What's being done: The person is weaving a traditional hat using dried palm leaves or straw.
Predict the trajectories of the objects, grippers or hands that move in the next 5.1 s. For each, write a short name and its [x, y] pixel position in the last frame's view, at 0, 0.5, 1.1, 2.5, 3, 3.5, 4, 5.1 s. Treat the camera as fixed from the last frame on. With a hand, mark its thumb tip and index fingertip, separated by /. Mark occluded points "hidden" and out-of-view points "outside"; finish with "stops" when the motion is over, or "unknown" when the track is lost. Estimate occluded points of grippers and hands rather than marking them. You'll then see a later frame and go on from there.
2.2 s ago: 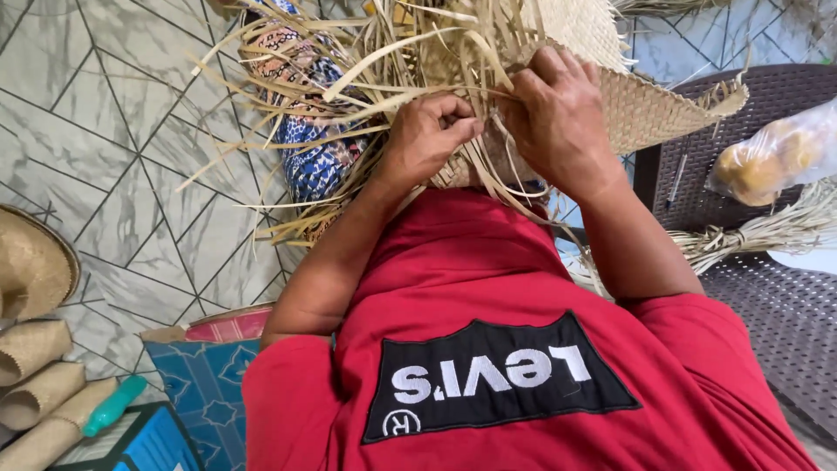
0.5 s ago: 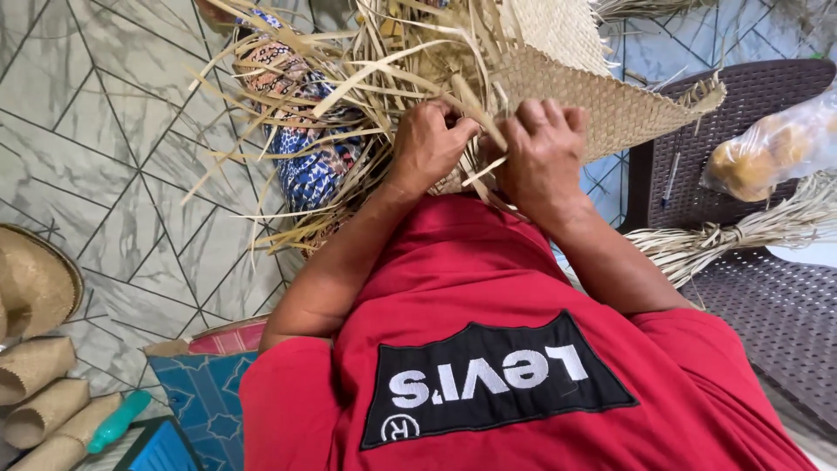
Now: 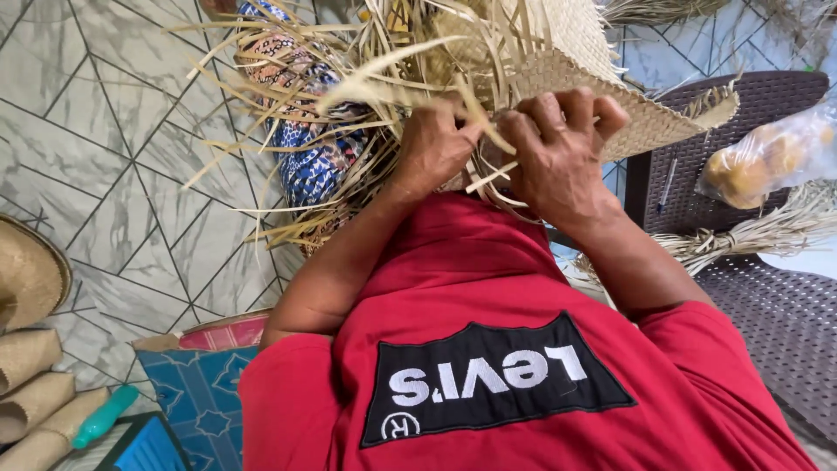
partly woven straw hat with loose strips: [504, 81] [504, 82] [529, 77] [535, 82] [520, 77] stops
left hand: [479, 116]/[464, 117] [485, 126]/[480, 114] [479, 125]/[469, 109] [484, 109]/[475, 110] [492, 120]/[482, 126] [494, 45]/[491, 50] outside [463, 142]/[459, 136]
right hand: [500, 121]/[496, 111] [518, 11]/[532, 37] [496, 122]/[512, 96] [603, 159]/[616, 144] [486, 173]/[492, 150] [481, 156]/[482, 150] stops

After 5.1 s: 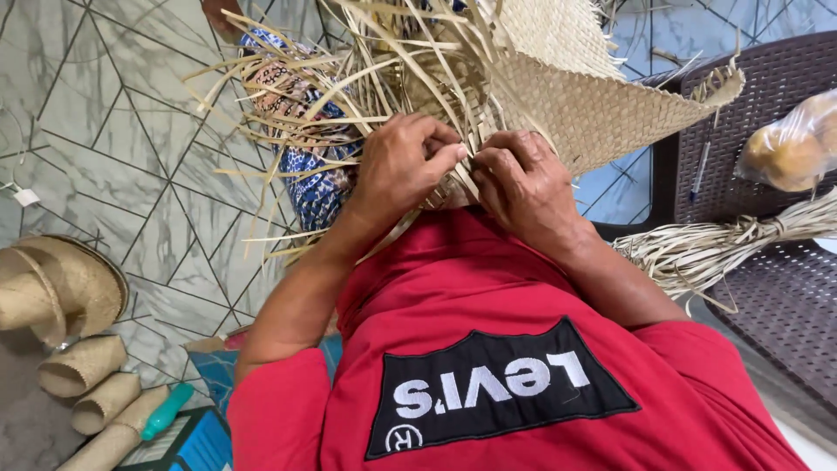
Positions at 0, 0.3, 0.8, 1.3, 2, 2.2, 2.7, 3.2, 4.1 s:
partly woven straw hat with loose strips: [510, 89] [510, 90] [506, 89] [499, 89] [502, 87] [500, 89] [507, 85] [511, 85] [546, 92]
left hand: [458, 151]/[454, 144] [447, 143]/[448, 141] [453, 143]/[458, 144] [461, 142]/[456, 146] [482, 142]/[463, 148] [487, 140]/[476, 146] [495, 154]/[475, 151] [490, 129]/[471, 116] [304, 187]/[296, 141]
right hand: [474, 166]/[473, 158] [479, 158]/[470, 156] [475, 136]/[478, 123] [462, 124]/[488, 128] [481, 101]/[479, 114] [506, 101]/[500, 99] [507, 123]/[502, 114] [508, 121]/[504, 113] [485, 137]/[484, 135]

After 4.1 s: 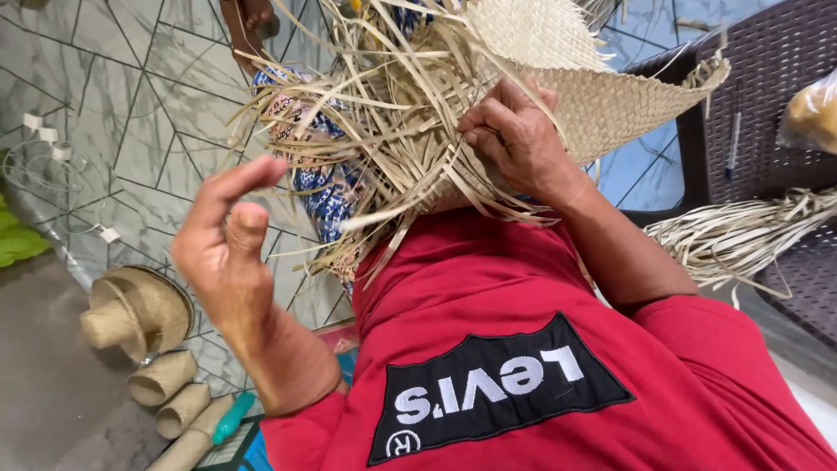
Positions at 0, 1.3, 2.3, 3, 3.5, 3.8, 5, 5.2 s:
partly woven straw hat with loose strips: [504, 85] [489, 91] [486, 85] [478, 84] [457, 88] [475, 81] [468, 82] [477, 81]
left hand: [260, 205]/[263, 164] [439, 154]/[438, 157] [446, 135]/[445, 138] [448, 133]/[451, 133] [446, 130]/[440, 129] [445, 127]/[439, 134] [445, 136]/[446, 140] [442, 124]/[444, 135]
right hand: [464, 134]/[464, 132] [475, 134]/[457, 131] [457, 157]/[452, 163] [494, 153]/[487, 155] [408, 92]/[409, 89] [463, 120]/[481, 109] [447, 136]/[467, 115] [455, 161]/[453, 153]

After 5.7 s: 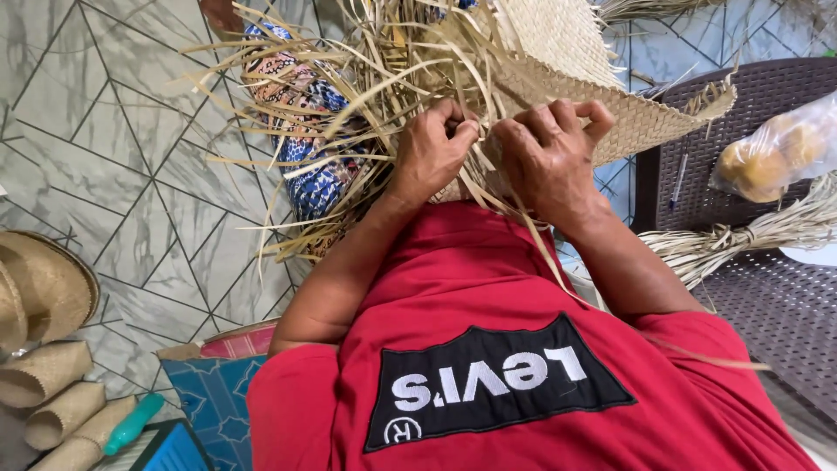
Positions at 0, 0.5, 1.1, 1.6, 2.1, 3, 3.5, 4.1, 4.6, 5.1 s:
left hand: [466, 126]/[465, 130] [477, 127]/[474, 131] [473, 127]/[475, 126] [478, 131]/[478, 133] [479, 131]/[471, 135] [474, 128]/[464, 135] [465, 122]/[457, 126] [474, 127]/[466, 130] [480, 133]/[471, 120] [481, 135]/[479, 130]
right hand: [499, 129]/[499, 134] [511, 115]/[509, 132] [512, 125]/[517, 129] [509, 145]/[516, 147] [521, 116]/[521, 135] [475, 139]/[500, 125] [797, 137]/[812, 89] [551, 128]/[544, 130] [487, 118]/[484, 99] [493, 110]/[498, 113]

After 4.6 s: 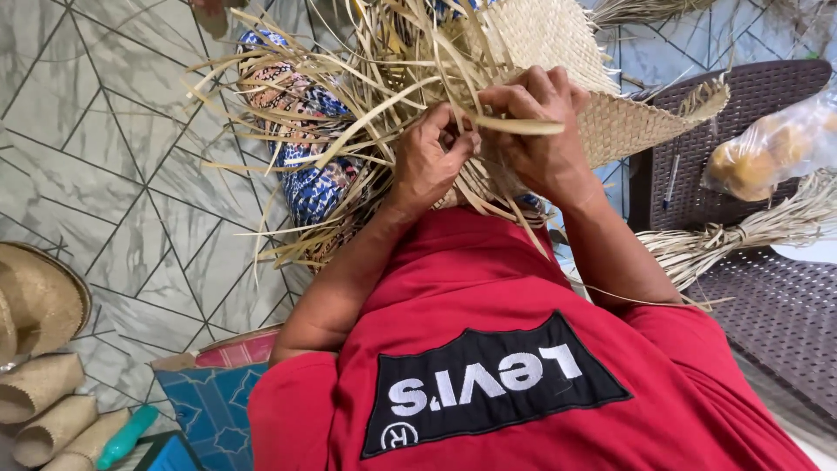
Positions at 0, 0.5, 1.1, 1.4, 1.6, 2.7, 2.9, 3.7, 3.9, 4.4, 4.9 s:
partly woven straw hat with loose strips: [504, 92] [503, 91] [505, 96] [506, 98] [508, 98] [513, 97] [519, 93] [520, 88] [515, 91] [505, 96] [495, 94]
left hand: [476, 134]/[468, 121] [477, 136]/[476, 131] [473, 142]/[464, 144] [474, 141]/[464, 146] [473, 141]/[466, 136] [475, 122]/[454, 135] [474, 128]/[454, 139] [491, 120]/[461, 138] [486, 111]/[460, 125] [384, 68]/[370, 46] [449, 127]/[434, 120]
right hand: [483, 118]/[481, 100] [489, 110]/[494, 114] [485, 106]/[491, 106] [480, 103]/[496, 98] [467, 115]/[487, 104] [639, 152]/[625, 151] outside [472, 158]/[478, 151] [468, 160]/[475, 155] [471, 159]/[480, 148] [503, 118]/[504, 109]

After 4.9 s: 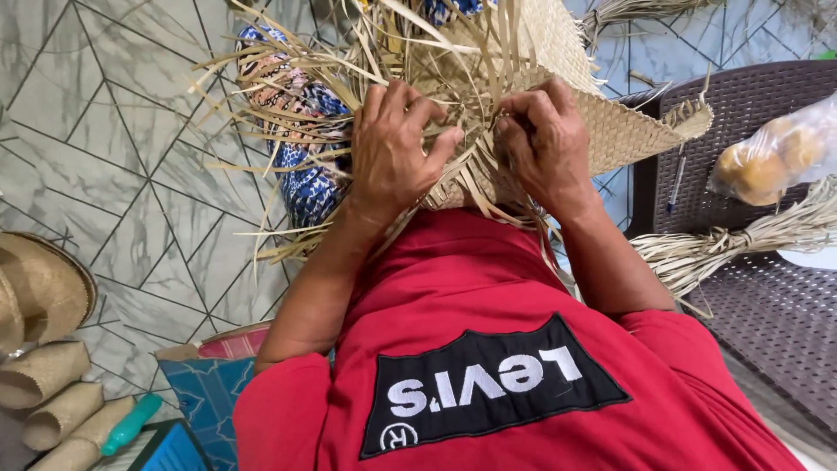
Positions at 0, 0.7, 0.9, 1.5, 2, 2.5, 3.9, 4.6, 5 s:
partly woven straw hat with loose strips: [497, 94] [507, 97] [507, 97] [508, 99] [524, 99] [518, 101] [502, 104] [524, 98] [511, 104]
left hand: [450, 127]/[436, 120] [446, 124]/[437, 105] [485, 163]/[504, 148] [484, 144]/[490, 115] [474, 201]/[473, 123] [443, 275]/[461, 242] [431, 127]/[424, 120] outside outside
right hand: [505, 119]/[506, 110] [494, 122]/[499, 119] [500, 119]/[502, 115] [505, 124]/[508, 124] [498, 126]/[502, 126] [493, 129]/[489, 125] [478, 135]/[483, 139] [472, 138]/[476, 134] [468, 137]/[466, 132]

